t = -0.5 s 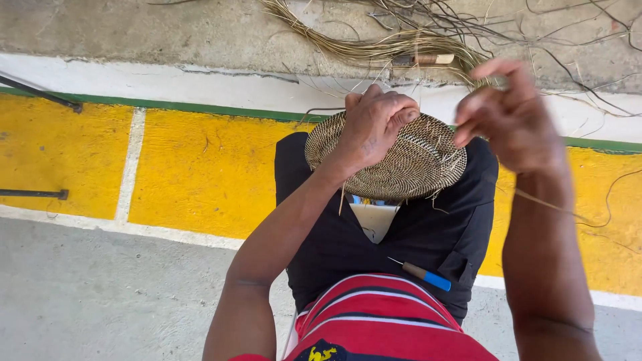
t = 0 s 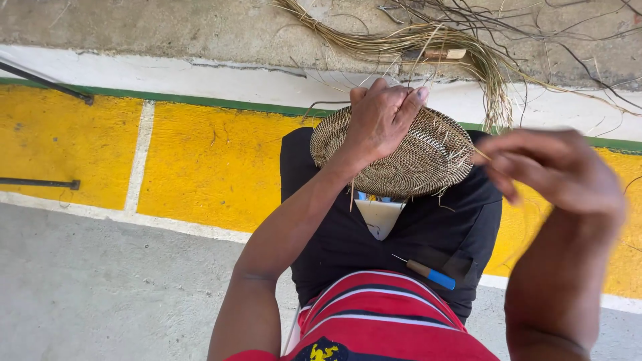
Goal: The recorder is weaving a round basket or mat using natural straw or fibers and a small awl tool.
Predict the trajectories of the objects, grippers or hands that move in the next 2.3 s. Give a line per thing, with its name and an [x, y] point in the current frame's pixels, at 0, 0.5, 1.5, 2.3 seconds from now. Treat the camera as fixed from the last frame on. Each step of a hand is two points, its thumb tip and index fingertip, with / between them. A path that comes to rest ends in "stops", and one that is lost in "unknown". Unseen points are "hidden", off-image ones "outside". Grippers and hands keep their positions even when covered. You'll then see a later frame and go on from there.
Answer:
long straw weaving strand: [483, 155] [528, 198] [435, 122] [437, 155]
left hand: [426, 97]/[409, 119] [428, 88]/[414, 109] [401, 79]/[415, 102] [413, 111]/[426, 103]
right hand: [497, 164]/[478, 153] [584, 234]/[568, 224] [465, 120]/[475, 118] [425, 116]/[437, 114]

